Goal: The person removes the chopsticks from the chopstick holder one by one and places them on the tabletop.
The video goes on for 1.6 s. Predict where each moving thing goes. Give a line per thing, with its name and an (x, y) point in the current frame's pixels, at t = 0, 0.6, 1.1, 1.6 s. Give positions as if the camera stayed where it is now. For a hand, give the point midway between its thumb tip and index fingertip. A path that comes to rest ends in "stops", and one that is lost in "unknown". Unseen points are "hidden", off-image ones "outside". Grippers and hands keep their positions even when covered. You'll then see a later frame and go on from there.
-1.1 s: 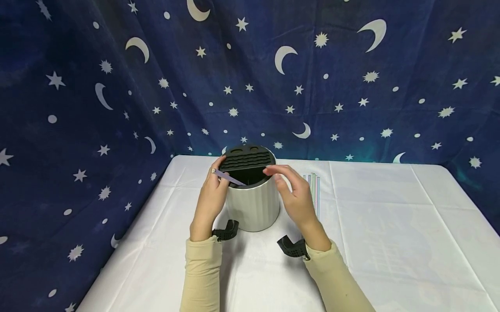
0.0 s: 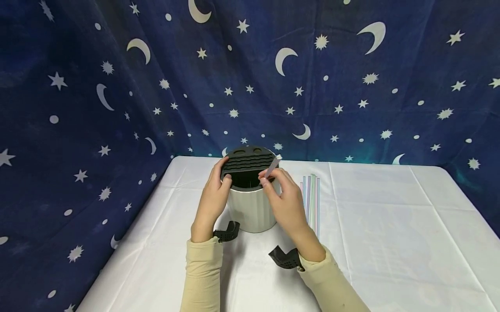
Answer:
purple chopstick: (270, 170) (334, 157) (346, 167) (331, 196)
right hand: (262, 178) (333, 155) (351, 157) (335, 182)

